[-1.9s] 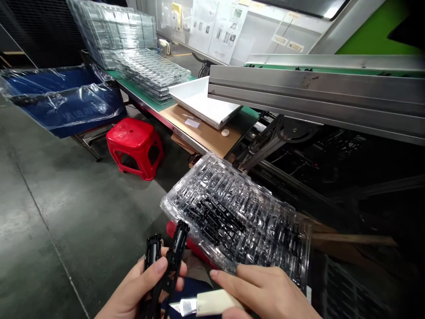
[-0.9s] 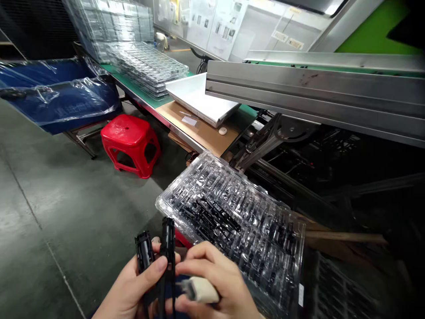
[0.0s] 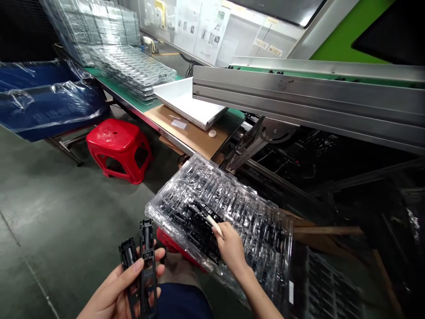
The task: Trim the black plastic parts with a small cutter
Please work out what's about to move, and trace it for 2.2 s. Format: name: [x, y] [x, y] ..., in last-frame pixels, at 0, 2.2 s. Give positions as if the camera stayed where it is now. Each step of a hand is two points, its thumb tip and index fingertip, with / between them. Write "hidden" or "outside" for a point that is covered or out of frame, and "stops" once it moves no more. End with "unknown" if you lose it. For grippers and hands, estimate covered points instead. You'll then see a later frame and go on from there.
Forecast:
small cutter with cream handle: [214, 225] outside
left hand: [155, 261]/[149, 244] [157, 279]/[152, 265]
right hand: [215, 227]/[215, 233] [163, 293]/[155, 288]

